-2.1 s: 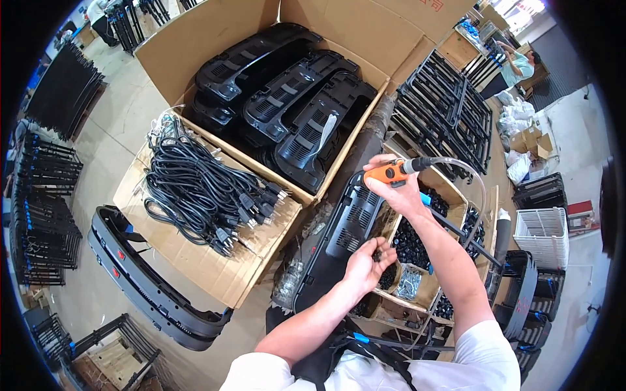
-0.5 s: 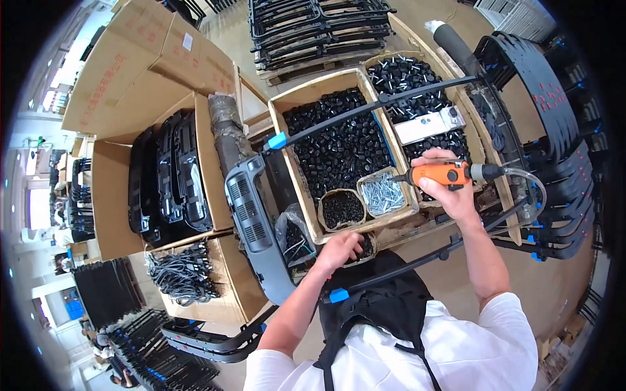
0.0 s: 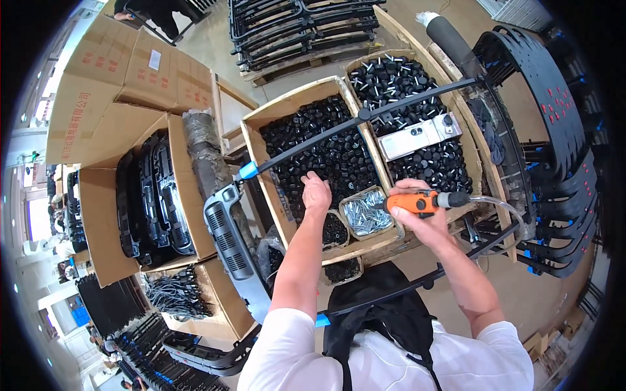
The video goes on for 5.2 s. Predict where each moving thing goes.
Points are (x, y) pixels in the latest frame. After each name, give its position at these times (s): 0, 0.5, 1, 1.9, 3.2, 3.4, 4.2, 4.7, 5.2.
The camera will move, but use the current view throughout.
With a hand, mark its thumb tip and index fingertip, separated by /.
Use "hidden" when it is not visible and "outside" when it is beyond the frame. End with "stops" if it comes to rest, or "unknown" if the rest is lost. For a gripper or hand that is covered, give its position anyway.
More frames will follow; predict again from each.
orange pneumatic screwdriver: (413, 202) (346, 166) stops
few long silver screws: hidden hidden hidden hidden (310, 269) (304, 271) (278, 300) (265, 314) (259, 296)
left hand: (326, 184)/(314, 177) (305, 221)/(309, 211) (319, 266)/(322, 256) (305, 275)/(311, 267) (307, 270)/(315, 270) (299, 268)/(309, 266) (270, 311)/(275, 307) (267, 320)/(268, 308) (261, 300)/(266, 288)
right hand: (394, 212)/(399, 186) (342, 173)/(348, 167) (368, 210)/(368, 207) (374, 208)/(374, 207) (316, 276)/(314, 268) (305, 271)/(298, 269) (258, 298)/(251, 294) (253, 295)/(248, 290) (250, 293)/(251, 288)

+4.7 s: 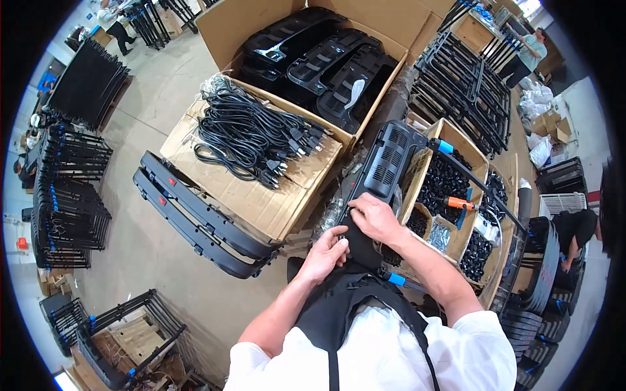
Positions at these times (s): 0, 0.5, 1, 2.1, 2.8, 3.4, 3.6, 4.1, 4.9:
few long silver screws: (342, 238) (371, 217) (377, 213) hidden hidden hidden hidden hidden hidden
left hand: (347, 243)/(349, 234) (368, 222)/(373, 217) (374, 209)/(381, 215) (387, 223)/(392, 225) (397, 234)/(397, 237) (411, 211)/(407, 214) (407, 205)/(405, 209) (415, 210)/(419, 214) (414, 214)/(418, 218)
right hand: (357, 212)/(356, 204) (377, 207)/(377, 206) (383, 216)/(382, 206) (379, 148)/(377, 138) (407, 228)/(405, 225) (407, 226)/(405, 224) (416, 224)/(413, 220) (442, 221)/(444, 216) (440, 193)/(447, 190)

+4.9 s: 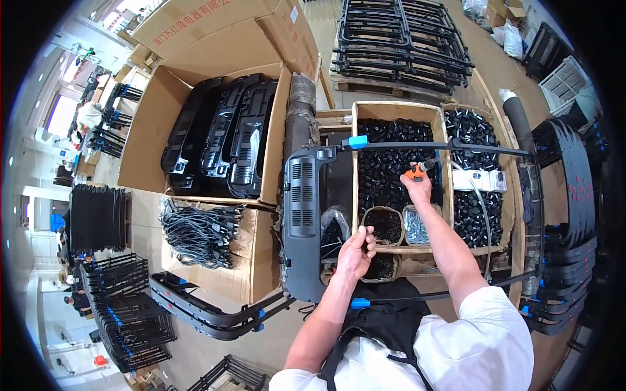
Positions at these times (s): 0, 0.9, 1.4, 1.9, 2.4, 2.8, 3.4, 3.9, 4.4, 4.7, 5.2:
orange pneumatic screwdriver: (417, 173) (338, 225) (309, 215) (290, 179) (286, 170) (274, 168) (270, 170) (284, 207) (282, 207) (284, 193) (275, 185)
handful of small black screws: (366, 245) (332, 224) (315, 221) (319, 213) (328, 230) (323, 228) (316, 225) (308, 220) (308, 220) (328, 228) (324, 241)
left hand: (362, 229)/(371, 228) (320, 208)/(330, 206) (305, 205)/(315, 201) (308, 203)/(318, 197) (321, 213)/(330, 212) (316, 212)/(326, 210) (303, 209)/(313, 207) (294, 208)/(302, 204) (295, 208)/(304, 201) (319, 216)/(328, 211) (329, 236)/(339, 237)
right hand: (401, 177)/(410, 167) (340, 229)/(347, 199) (316, 219)/(323, 190) (292, 184)/(294, 159) (289, 177)/(290, 153) (280, 176)/(280, 157) (278, 180)/(276, 160) (292, 212)/(294, 186) (290, 213)/(291, 187) (289, 198)/(290, 174) (282, 192)/(282, 175)

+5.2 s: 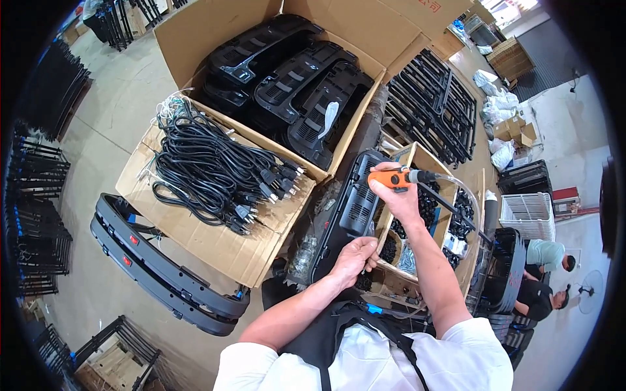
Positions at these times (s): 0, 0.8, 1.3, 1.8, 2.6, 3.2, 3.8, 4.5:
orange pneumatic screwdriver: (390, 179) (410, 252) (409, 262) (394, 265) (365, 253) (385, 268) (385, 275) (371, 271)
handful of small black screws: (362, 243) (346, 260) (348, 265) (346, 269) (339, 271) (333, 272) stops
left hand: (374, 241)/(378, 245) (341, 239)/(350, 243) (344, 245)/(352, 248) (342, 253)/(354, 256) (341, 267)/(351, 267) (327, 254)/(336, 257) (324, 257)/(334, 257) (329, 260)/(338, 254)
right hand: (373, 184)/(379, 169) (392, 258)/(400, 232) (391, 269)/(399, 244) (375, 272)/(382, 248) (347, 259)/(347, 243) (366, 276)/(372, 250) (367, 283)/(373, 258) (354, 278)/(359, 256)

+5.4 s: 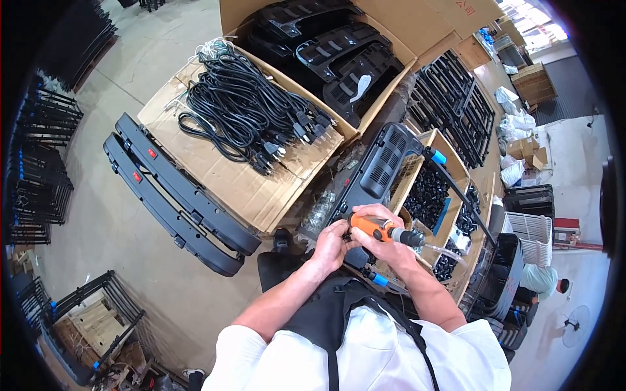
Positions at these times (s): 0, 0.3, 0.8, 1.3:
orange pneumatic screwdriver: (373, 227) (410, 227) (429, 328) (399, 320)
handful of small black screws: (346, 238) (344, 236) (400, 223) hidden
left hand: (347, 224)/(354, 223) (344, 222)/(354, 219) (399, 201)/(409, 213) (400, 264)/(395, 256)
right hand: (356, 234)/(358, 214) (390, 232)/(401, 209) (423, 325)/(431, 315) (399, 316)/(398, 312)

